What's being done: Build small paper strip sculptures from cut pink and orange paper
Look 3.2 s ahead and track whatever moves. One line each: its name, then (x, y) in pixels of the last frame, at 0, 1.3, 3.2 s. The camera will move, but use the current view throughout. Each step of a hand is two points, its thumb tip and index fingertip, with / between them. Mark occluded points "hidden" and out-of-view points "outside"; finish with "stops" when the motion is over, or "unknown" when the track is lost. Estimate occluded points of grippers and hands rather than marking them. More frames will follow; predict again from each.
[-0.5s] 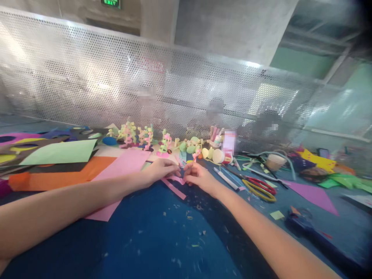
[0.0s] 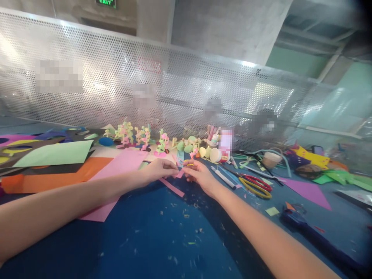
scissors with yellow and red handles: (251, 183) (251, 183) (216, 193)
left hand: (181, 173)/(179, 174) (181, 169)/(181, 170) (180, 160)/(181, 166)
right hand: (183, 169)/(184, 165) (181, 169)/(182, 171) (201, 193)/(217, 199)

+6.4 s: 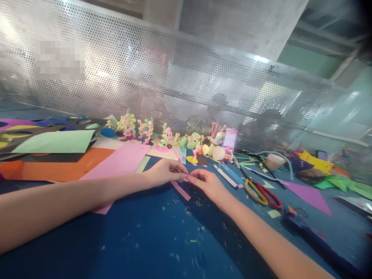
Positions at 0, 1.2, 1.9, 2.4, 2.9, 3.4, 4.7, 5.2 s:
pink paper strip: (178, 188) (173, 179) (191, 185) (196, 177) (191, 178) (202, 177) (194, 179) (192, 171)
left hand: (188, 177)/(188, 176) (192, 165)/(191, 168) (197, 163)/(196, 164) (195, 163)/(197, 164) (195, 168)/(196, 166) (196, 170)/(195, 170) (192, 173)/(193, 170) (194, 170)/(195, 174)
right hand: (188, 177)/(188, 179) (199, 165)/(196, 164) (200, 168)/(199, 167) (201, 167)/(200, 165) (198, 165)/(200, 164) (197, 166)/(196, 166) (197, 172)/(193, 170) (197, 170)/(197, 165)

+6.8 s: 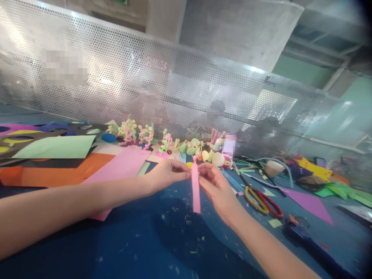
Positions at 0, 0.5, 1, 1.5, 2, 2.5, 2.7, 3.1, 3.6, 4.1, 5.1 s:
pink paper strip: (196, 188) (193, 186) (191, 185) (190, 182) (190, 186) (196, 178) (196, 179) (198, 170) (194, 179) (194, 182) (193, 164)
right hand: (197, 175)/(199, 170) (199, 173)/(197, 172) (199, 173)/(195, 170) (200, 173)/(198, 172) (200, 174)/(199, 174) (200, 171)/(200, 181) (203, 170)/(201, 179) (197, 178)/(194, 175) (196, 178)/(194, 177) (197, 177)/(198, 171) (197, 177)/(196, 177)

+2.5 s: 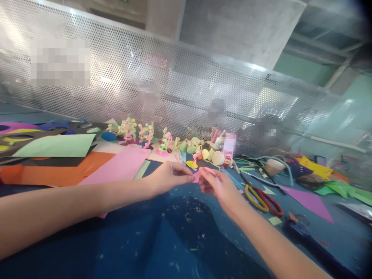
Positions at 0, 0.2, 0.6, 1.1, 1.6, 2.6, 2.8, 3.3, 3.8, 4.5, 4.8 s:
pink paper strip: (196, 177) (196, 178) (198, 169) (194, 177) (194, 180) (193, 162) (193, 160) (197, 159) (201, 164) (199, 165) (194, 168)
left hand: (196, 179)/(196, 181) (196, 180)/(196, 181) (194, 177)/(193, 178) (194, 179)/(194, 180) (193, 176)/(192, 179) (194, 174)/(194, 174) (195, 173)/(194, 174) (194, 170)/(195, 174) (194, 178)/(196, 177) (192, 181)/(193, 183) (191, 180)/(193, 182)
right hand: (200, 169)/(200, 179) (203, 169)/(201, 177) (197, 176)/(194, 173) (196, 176)/(194, 175) (198, 175)/(198, 170) (197, 175)/(196, 175) (197, 175)/(196, 175) (197, 173)/(198, 170) (197, 174)/(195, 176) (196, 180)/(191, 178) (196, 179)/(192, 177)

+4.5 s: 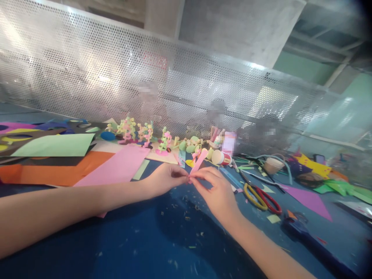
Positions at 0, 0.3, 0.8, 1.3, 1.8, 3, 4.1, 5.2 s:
pink paper strip: (198, 164) (193, 166) (191, 176) (182, 187) (181, 184) (191, 165) (192, 169) (190, 183)
left hand: (191, 179)/(192, 181) (189, 178)/(192, 180) (189, 178)/(191, 179) (191, 174)/(192, 173) (190, 170)/(189, 170) (190, 169)/(191, 172) (191, 179)/(191, 182) (189, 184)/(192, 185)

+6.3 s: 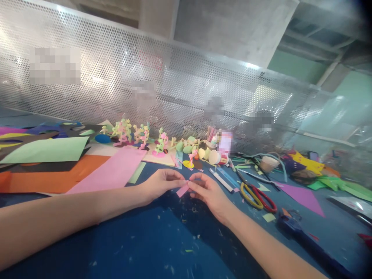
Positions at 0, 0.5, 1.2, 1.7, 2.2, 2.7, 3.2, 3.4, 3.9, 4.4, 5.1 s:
pink paper strip: (183, 190) (181, 184) (182, 186) (183, 184) (184, 182) (186, 182) (191, 176) (190, 177) (186, 183) (184, 185) (183, 183)
left hand: (187, 183)/(186, 184) (184, 177)/(183, 180) (185, 178)/(184, 182) (184, 177)/(183, 182) (184, 176)/(184, 182) (186, 178)/(185, 184) (186, 181)/(187, 183) (187, 182)/(187, 184) (186, 183)/(186, 185) (186, 180)/(185, 181) (184, 177)/(183, 180)

